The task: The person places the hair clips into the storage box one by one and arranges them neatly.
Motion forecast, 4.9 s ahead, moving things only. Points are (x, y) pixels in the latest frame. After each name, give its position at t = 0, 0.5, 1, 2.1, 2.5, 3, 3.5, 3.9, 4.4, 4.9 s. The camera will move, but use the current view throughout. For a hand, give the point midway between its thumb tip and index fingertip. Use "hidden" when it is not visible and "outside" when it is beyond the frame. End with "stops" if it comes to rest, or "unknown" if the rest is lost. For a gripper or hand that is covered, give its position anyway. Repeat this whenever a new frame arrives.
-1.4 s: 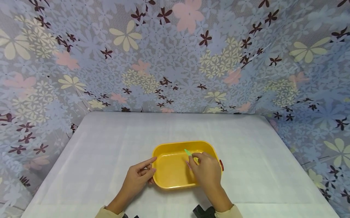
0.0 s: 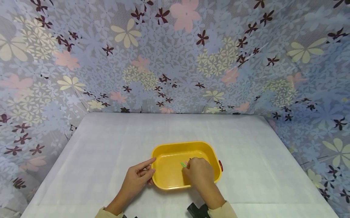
dark red hair clip: (221, 166) (221, 166) (221, 166) (221, 166) (219, 166) (219, 166) (220, 166) (221, 166) (224, 163) (224, 158)
right hand: (193, 170) (187, 159) (211, 151) (224, 168) (224, 168) (224, 168) (225, 168) (226, 167) (228, 165) (228, 160)

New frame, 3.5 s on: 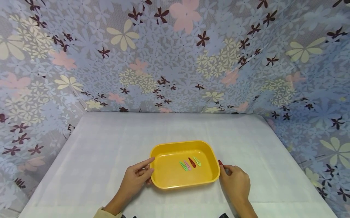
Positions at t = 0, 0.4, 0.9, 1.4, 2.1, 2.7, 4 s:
dark red hair clip: (221, 164) (222, 164) (225, 161) (225, 155) (199, 150) (184, 154) (177, 165)
right hand: (226, 166) (227, 165) (229, 162) (229, 157) (204, 153) (188, 156) (181, 166)

